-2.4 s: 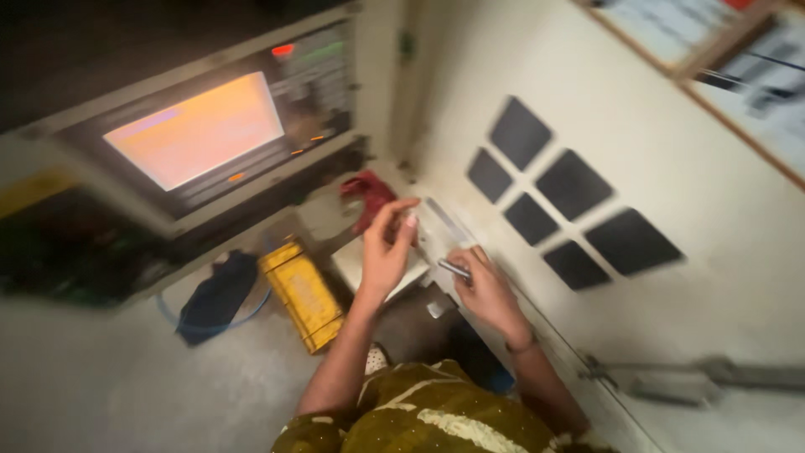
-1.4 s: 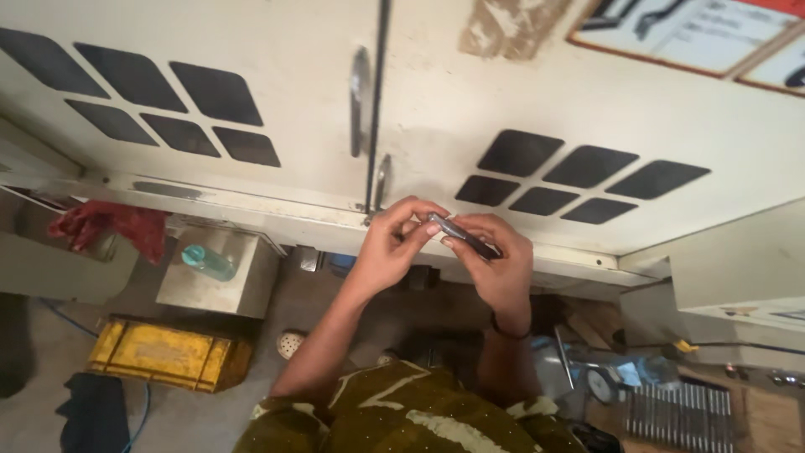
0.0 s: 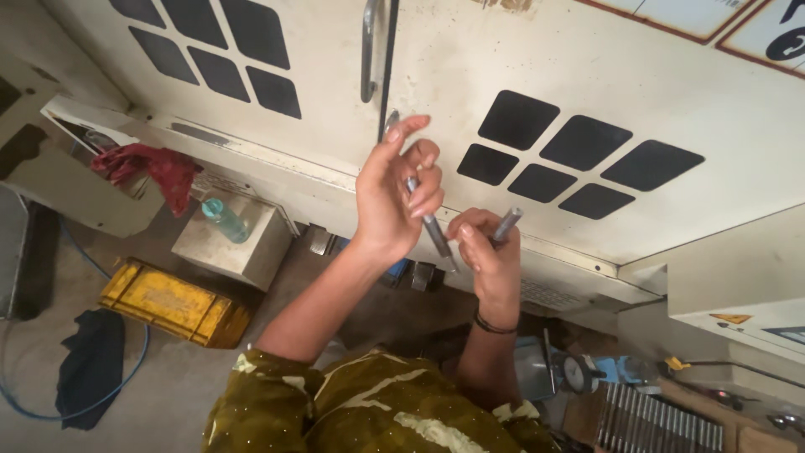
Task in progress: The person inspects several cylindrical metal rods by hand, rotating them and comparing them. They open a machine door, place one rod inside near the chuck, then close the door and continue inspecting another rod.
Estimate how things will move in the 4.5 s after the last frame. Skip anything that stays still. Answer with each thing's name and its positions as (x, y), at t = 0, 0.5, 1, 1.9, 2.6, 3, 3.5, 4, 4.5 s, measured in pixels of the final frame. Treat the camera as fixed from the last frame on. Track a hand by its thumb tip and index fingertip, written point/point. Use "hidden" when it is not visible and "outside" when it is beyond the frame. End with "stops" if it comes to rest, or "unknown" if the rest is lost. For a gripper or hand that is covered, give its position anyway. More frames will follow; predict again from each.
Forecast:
cylindrical metal rod: (430, 224) (454, 201) (458, 211) stops
cylindrical metal rod: (501, 232) (503, 250) (509, 260) stops
left hand: (396, 131)/(427, 124) (433, 184)/(422, 135) (448, 227)/(441, 168) (452, 219)/(447, 167) (449, 215)/(446, 171) stops
right hand: (463, 225)/(458, 233) (462, 232)/(456, 217) (458, 244)/(465, 223) (462, 244)/(471, 218) (464, 243)/(471, 218) (467, 243)/(469, 218) stops

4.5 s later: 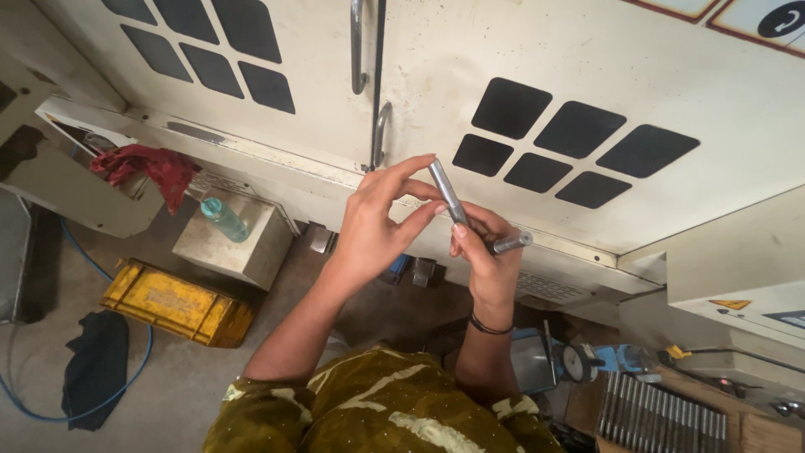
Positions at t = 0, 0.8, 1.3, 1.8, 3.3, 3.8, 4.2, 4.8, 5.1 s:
left hand: (440, 205)/(431, 156) (437, 202)/(428, 157) (438, 204)/(428, 157) (441, 204)/(429, 158) (435, 198)/(424, 155) (428, 187)/(423, 156) (413, 197)/(421, 161) (436, 211)/(426, 162) (435, 209)/(424, 161)

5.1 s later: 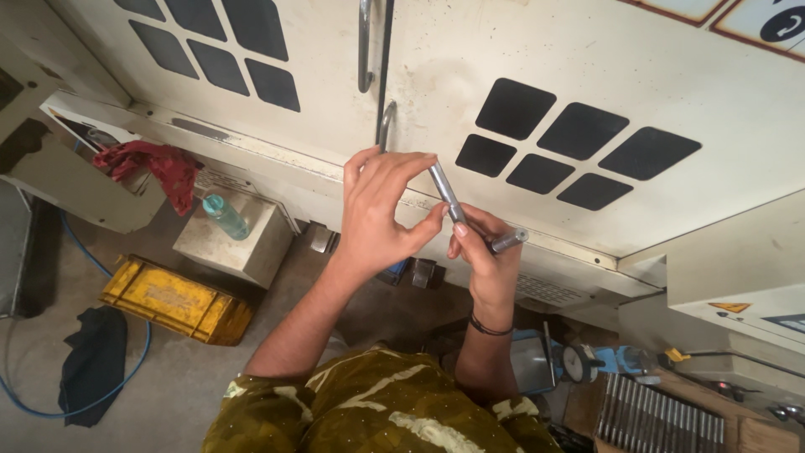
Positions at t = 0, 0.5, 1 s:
left hand: (439, 206)/(431, 158) (439, 200)/(432, 157) (419, 200)/(433, 160)

